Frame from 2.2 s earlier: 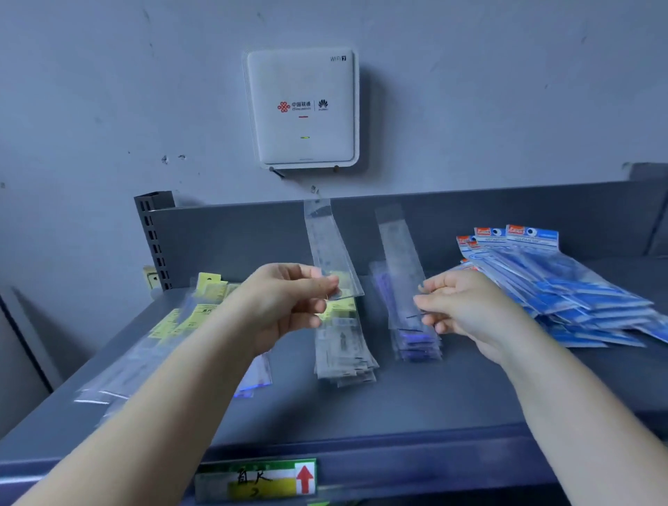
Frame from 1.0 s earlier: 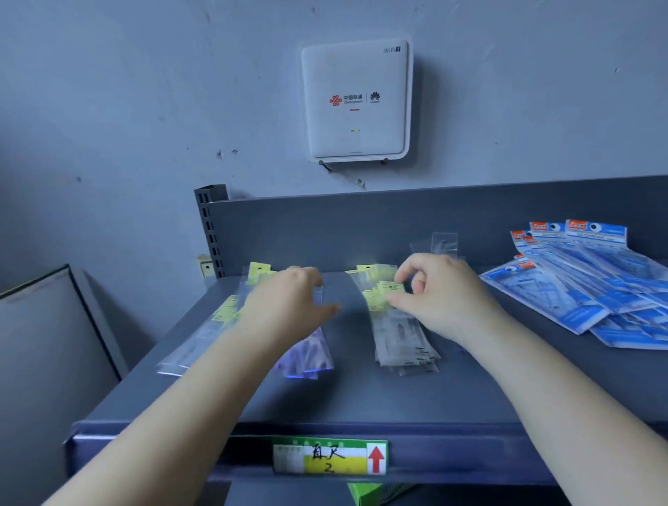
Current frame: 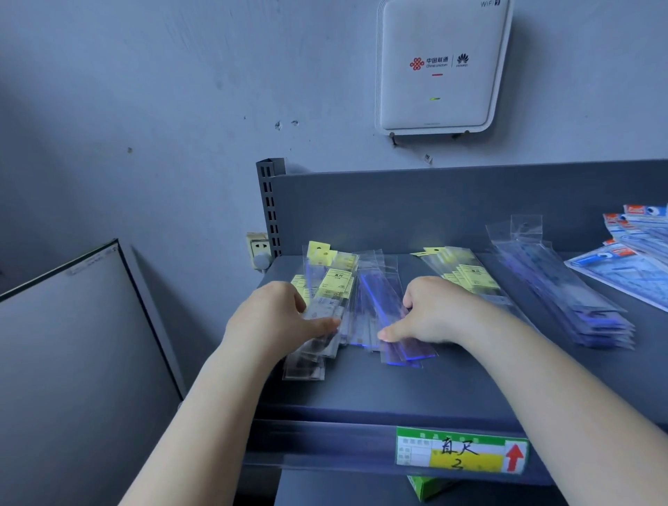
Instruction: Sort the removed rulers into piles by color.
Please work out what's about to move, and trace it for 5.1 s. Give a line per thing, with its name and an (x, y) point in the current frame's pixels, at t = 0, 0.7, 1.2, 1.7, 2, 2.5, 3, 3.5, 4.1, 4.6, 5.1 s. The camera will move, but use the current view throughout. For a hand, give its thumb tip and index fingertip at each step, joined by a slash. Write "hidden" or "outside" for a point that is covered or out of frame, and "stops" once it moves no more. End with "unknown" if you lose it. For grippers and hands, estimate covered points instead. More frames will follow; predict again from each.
yellow-label packaged ruler: (329, 299) (326, 239) (460, 218) (513, 274) (494, 298) (494, 298) (494, 298) (494, 298) (494, 298) (494, 298) hidden
purple ruler in plastic sleeve: (389, 310) (408, 234) (509, 217) (577, 236) (556, 271) stops
yellow-label packaged ruler: hidden (326, 307) (326, 307) (326, 307) (326, 307) (326, 307) (326, 307) (322, 299) (312, 269) (320, 266) (355, 247)
purple ruler in plastic sleeve: hidden (395, 304) (395, 304) (395, 304) (395, 304) (395, 304) (395, 304) (398, 301) (374, 304) (377, 301) (417, 251)
left hand: (337, 314)/(302, 307) (293, 278)/(304, 270) (463, 302)/(461, 294) (503, 307)/(497, 301) (495, 307)/(479, 296) (461, 292)/(451, 283) (336, 309)/(313, 290) (320, 306)/(295, 301) (283, 284)/(289, 292) (294, 281)/(299, 294) (339, 306)/(336, 289)
right hand: (379, 336)/(418, 321) (433, 262)/(421, 254) (514, 270)/(515, 245) (598, 268)/(585, 247) (584, 276)/(581, 254) (580, 272)/(576, 262) (379, 315)/(398, 301) (368, 334)/(422, 335) (389, 339)/(409, 327) (397, 315)/(403, 311) (437, 288)/(424, 267)

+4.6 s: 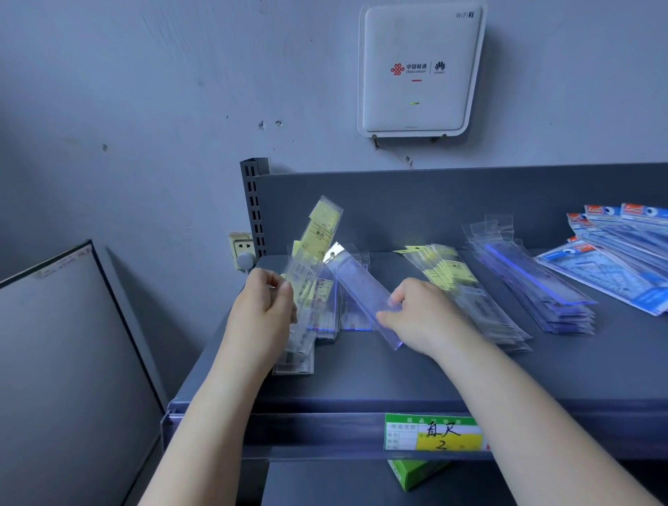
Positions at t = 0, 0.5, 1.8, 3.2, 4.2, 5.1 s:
yellow-label packaged ruler: (309, 263) (343, 243) (491, 286) (465, 293) (465, 293) hidden
purple ruler in plastic sleeve: (363, 296) (399, 247) (525, 265) (518, 271) stops
yellow-label packaged ruler: hidden hidden (335, 304) (292, 308) (291, 225) (492, 267)
purple ruler in plastic sleeve: hidden hidden (356, 297) (336, 294) (326, 232) (553, 227)
left hand: (282, 278)/(288, 290) (328, 301)/(325, 284) (475, 295)/(451, 284) (309, 314)/(291, 304) (292, 293)/(286, 278) (498, 292)/(473, 268)
right hand: (382, 310)/(388, 305) (421, 282)/(408, 262) (563, 272)/(571, 269) (322, 334)/(315, 295) (336, 274)/(348, 252) (575, 247)/(590, 224)

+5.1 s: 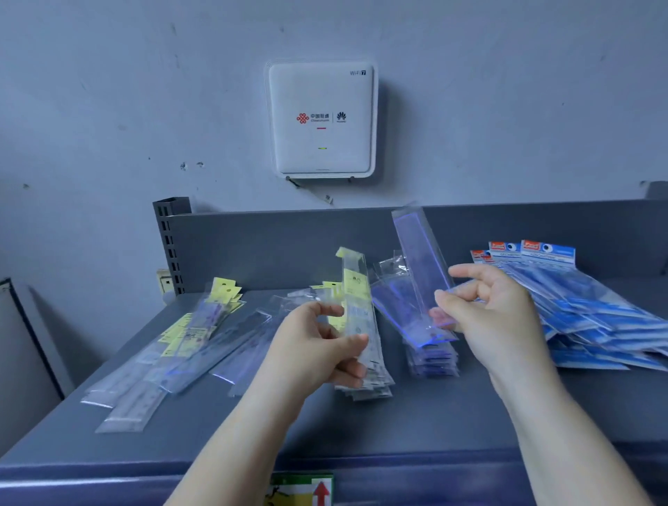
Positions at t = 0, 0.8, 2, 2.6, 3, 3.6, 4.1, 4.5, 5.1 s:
yellow-label packaged ruler: (358, 311) (356, 327) (357, 327) (347, 333) hidden hidden hidden hidden hidden
purple ruler in plastic sleeve: (425, 269) (400, 300) (397, 309) (405, 312) (429, 314) (429, 314) (429, 314) (429, 314) hidden
clear ruler in plastic sleeve: (217, 352) (217, 352) (217, 352) (217, 352) (217, 352) (155, 336) (43, 332) (30, 311) (388, 288)
clear ruler in plastic sleeve: (266, 344) (266, 344) (266, 344) (266, 344) (266, 344) (248, 337) (231, 325) (261, 270) (443, 258)
left hand: (363, 337)/(347, 312) (369, 335)/(363, 303) (399, 366)/(398, 337) (350, 331)/(344, 306) (265, 345)/(251, 326) (199, 337)/(209, 316) (165, 339)/(171, 322) (189, 315)/(174, 303) (404, 294)/(390, 289)
right hand: (436, 291)/(443, 270) (384, 324)/(370, 300) (399, 339)/(377, 316) (391, 342)/(396, 295) (295, 346)/(295, 305) (241, 371)/(265, 346) (258, 353)/(251, 348) (282, 301)/(269, 285) (461, 281)/(449, 250)

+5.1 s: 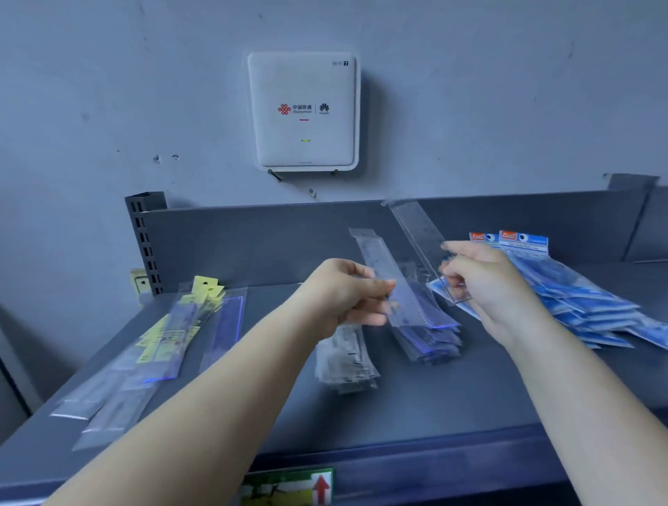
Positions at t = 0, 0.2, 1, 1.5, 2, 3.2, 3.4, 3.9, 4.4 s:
clear ruler in plastic sleeve: (388, 278) (434, 294) hidden hidden hidden hidden hidden hidden hidden
clear ruler in plastic sleeve: (430, 248) (417, 268) hidden hidden hidden hidden hidden hidden hidden
purple ruler in plastic sleeve: (169, 339) (169, 339) (169, 339) (163, 337) (125, 344) (362, 269) (404, 270) (421, 296) hidden
purple ruler in plastic sleeve: (224, 329) (224, 329) (224, 329) (223, 327) (243, 311) (426, 242) (453, 245) (410, 291) hidden
left hand: (395, 285)/(380, 281) (412, 295)/(405, 309) (196, 325)/(184, 309) (186, 347)/(143, 350) (125, 343)/(116, 346) (372, 316)/(357, 302) (415, 305)/(394, 291) (419, 308)/(401, 317) (285, 312)/(271, 296)
right hand: (448, 271)/(435, 241) (441, 295)/(429, 290) (239, 320)/(259, 308) (213, 351)/(226, 353) (261, 339)/(258, 335) (419, 275)/(413, 270) (449, 273)/(442, 263) (424, 299)/(435, 288) (345, 304)/(353, 287)

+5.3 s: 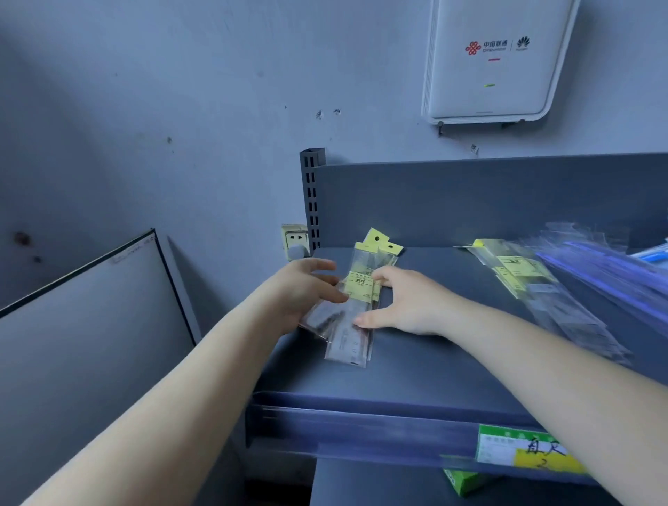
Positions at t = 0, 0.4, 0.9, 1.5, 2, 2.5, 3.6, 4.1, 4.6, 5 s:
bunch of yellow-label rulers: (355, 297) (366, 287) (420, 220) (444, 244) (377, 242) (409, 246) (373, 231) (362, 247) (367, 237) (395, 248)
stack of yellow-label rulers: (543, 297) (543, 297) (543, 297) (533, 298) (465, 298) (496, 300) stops
yellow-label packaged ruler: hidden hidden hidden hidden hidden (435, 236) (433, 277) (431, 278) (431, 278) hidden
yellow-label packaged ruler: hidden hidden hidden hidden hidden hidden (361, 219) (420, 234) (446, 272) (464, 295)
left hand: (337, 305)/(333, 271) (359, 298)/(365, 282) (423, 243)/(427, 224) (449, 258)/(449, 240) (389, 244)/(385, 228) (406, 269)/(408, 241) (387, 253)/(377, 221) (378, 249)/(367, 234) (392, 244)/(372, 222) (433, 263)/(413, 227)
right hand: (348, 320)/(365, 273) (357, 312)/(376, 248) (427, 244)/(435, 199) (501, 303)/(490, 272) (418, 268)/(410, 257) (421, 246)/(436, 269) (441, 259)/(457, 254) (442, 252)/(448, 258) (443, 265)/(453, 248) (427, 241)/(426, 251)

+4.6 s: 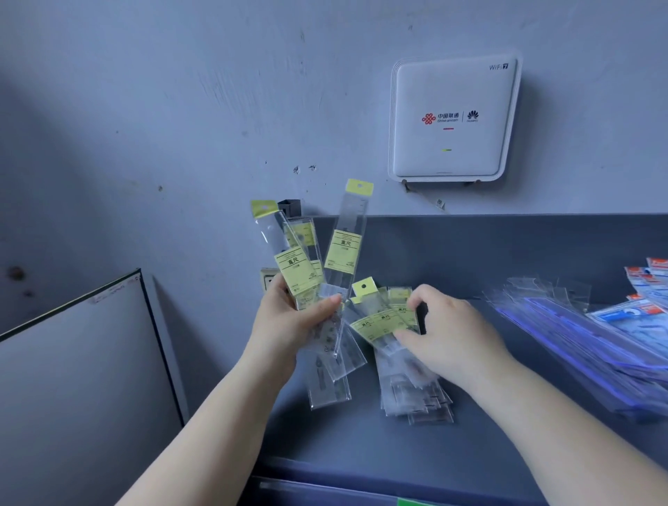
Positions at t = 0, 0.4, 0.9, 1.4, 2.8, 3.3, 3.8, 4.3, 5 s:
bunch of yellow-label rulers: (316, 292) (341, 303) (353, 306) (359, 302) (404, 347) (397, 341) (398, 338) (392, 337) (401, 282)
stack of yellow-label rulers: (407, 360) (407, 360) (407, 360) (407, 360) (423, 365) (409, 366) (414, 363) (408, 359) (421, 291)
yellow-label packaged ruler: (392, 329) (406, 354) hidden hidden hidden hidden hidden hidden hidden
left hand: (340, 299)/(322, 277) (372, 322)/(361, 284) (358, 310)/(357, 293) (365, 307)/(346, 283) (380, 323)/(390, 315) (388, 328)/(393, 321) (379, 325)/(390, 318) (370, 310)/(377, 316) (392, 288)/(378, 237)
right hand: (392, 321)/(404, 304) (371, 298)/(374, 306) (401, 292)/(390, 290) (377, 308)/(372, 308) (408, 340)/(410, 343) (403, 350)/(398, 337) (407, 339)/(394, 327) (425, 305)/(411, 326) (404, 309)/(394, 261)

